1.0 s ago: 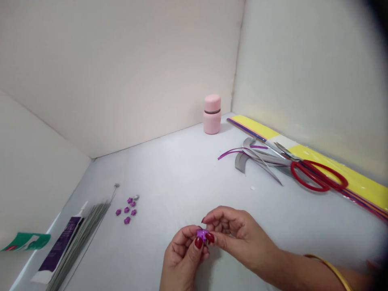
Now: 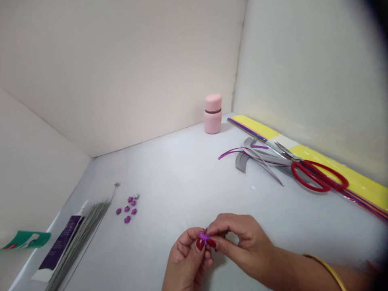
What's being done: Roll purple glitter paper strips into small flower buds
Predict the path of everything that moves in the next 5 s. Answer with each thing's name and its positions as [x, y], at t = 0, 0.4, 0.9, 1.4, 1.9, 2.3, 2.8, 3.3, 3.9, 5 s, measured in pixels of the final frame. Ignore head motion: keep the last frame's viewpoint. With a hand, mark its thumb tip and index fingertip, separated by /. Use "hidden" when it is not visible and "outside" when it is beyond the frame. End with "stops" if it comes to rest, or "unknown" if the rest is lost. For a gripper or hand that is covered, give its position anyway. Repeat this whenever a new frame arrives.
purple glitter paper flower bud: [204, 238] [203, 236] [202, 236] [201, 237] [202, 237] [203, 238] [201, 240] [203, 237] [202, 234] [203, 247]
left hand: [208, 239]/[204, 234] [207, 238]/[204, 235] [207, 238]/[203, 237] [205, 239]/[202, 236] [206, 239]/[202, 236] [208, 240]/[206, 240] [204, 243]/[203, 241] [208, 238]/[208, 239] [197, 240]/[204, 237] [195, 235]/[196, 248]
right hand: [209, 239]/[204, 240] [205, 236]/[205, 236] [206, 237]/[206, 238] [207, 236]/[205, 241] [208, 239]/[208, 243] [205, 241]/[210, 243] [206, 240]/[206, 233] [205, 237]/[207, 234] [208, 234]/[203, 241] [201, 235]/[204, 256]

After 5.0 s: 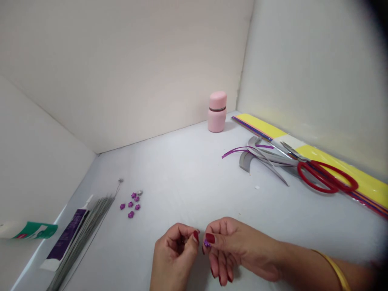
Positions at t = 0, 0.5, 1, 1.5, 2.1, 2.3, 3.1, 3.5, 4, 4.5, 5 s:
purple glitter paper flower bud: [207, 243] [206, 233] [206, 232] [205, 232] [206, 232] [207, 230] [209, 238] [209, 238] [206, 234] [207, 236] [208, 237]
left hand: [199, 232]/[200, 245] [204, 240]/[203, 224] [202, 241]/[210, 228] [201, 243]/[207, 229] [204, 239]/[203, 229] [202, 240]/[206, 236] [211, 245]/[213, 234] [212, 242]/[214, 236] [206, 241]/[207, 229] [207, 241]/[208, 226] [208, 244]/[211, 233]
right hand: [205, 232]/[208, 253] [206, 222]/[207, 242] [207, 220]/[209, 245] [207, 229]/[210, 251] [207, 238]/[215, 259] [206, 239]/[217, 260] [213, 231]/[217, 244] [209, 232]/[219, 239] [207, 229]/[213, 237] [208, 231]/[215, 239] [210, 233]/[215, 236]

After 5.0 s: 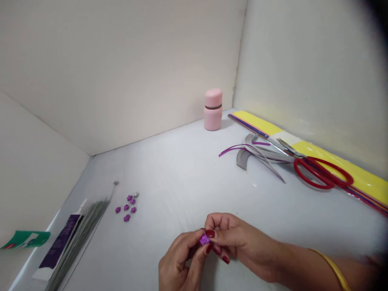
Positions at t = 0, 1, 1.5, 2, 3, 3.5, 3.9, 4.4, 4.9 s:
purple glitter paper flower bud: [205, 239] [205, 240] [206, 239] [205, 238] [205, 240] [208, 247] [207, 253] [205, 236] [205, 234]
left hand: [205, 246]/[208, 235] [209, 246]/[208, 235] [207, 238]/[206, 233] [205, 237]/[205, 230] [206, 236]/[206, 239] [208, 237]/[205, 250] [209, 241]/[209, 243] [207, 248]/[207, 234] [206, 239]/[206, 227]
right hand: [207, 236]/[212, 238] [214, 236]/[216, 246] [211, 236]/[215, 246] [214, 234]/[213, 244] [212, 232]/[213, 243] [215, 241]/[215, 254] [205, 240]/[214, 249] [204, 227]/[211, 235] [206, 228]/[211, 235]

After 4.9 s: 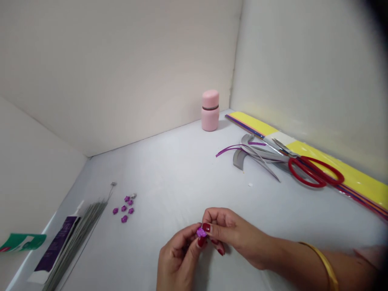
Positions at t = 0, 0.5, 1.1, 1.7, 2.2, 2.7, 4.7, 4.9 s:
red-handled scissors: [302, 163] [302, 163] [302, 163] [302, 163] [302, 163] [302, 163] [311, 163] [311, 163]
left hand: [202, 238]/[203, 226] [204, 241]/[202, 232] [205, 235]/[202, 229] [200, 234]/[206, 240] [195, 241]/[198, 229] [201, 244]/[204, 232] unknown
right hand: [202, 227]/[208, 234] [201, 230]/[208, 239] [201, 225]/[207, 236] [205, 228]/[205, 236] [203, 230]/[206, 240] [207, 231]/[210, 243] [323, 172]/[324, 163] [318, 172]/[323, 161]

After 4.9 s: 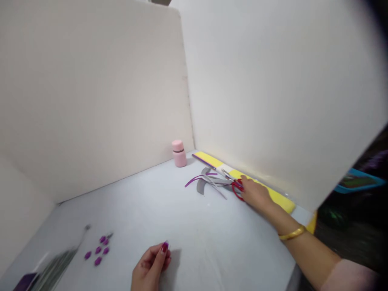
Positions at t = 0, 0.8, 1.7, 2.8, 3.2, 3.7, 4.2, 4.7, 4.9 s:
purple glitter paper flower bud: hidden [154, 240] [161, 243] [162, 243] [160, 242] [161, 242] [163, 243] [165, 244] [167, 243]
red-handled scissors: [236, 184] [184, 239] [182, 245] [187, 240] [188, 232] [244, 184] [243, 181] [238, 184] [238, 184]
right hand: [240, 188]/[241, 181] [182, 252]/[176, 243] [178, 261]/[177, 256] [187, 246]/[175, 241] [190, 238]/[179, 226] [239, 183]/[241, 180] [225, 183]/[224, 181] [163, 234]/[170, 252] [165, 234]/[173, 250]

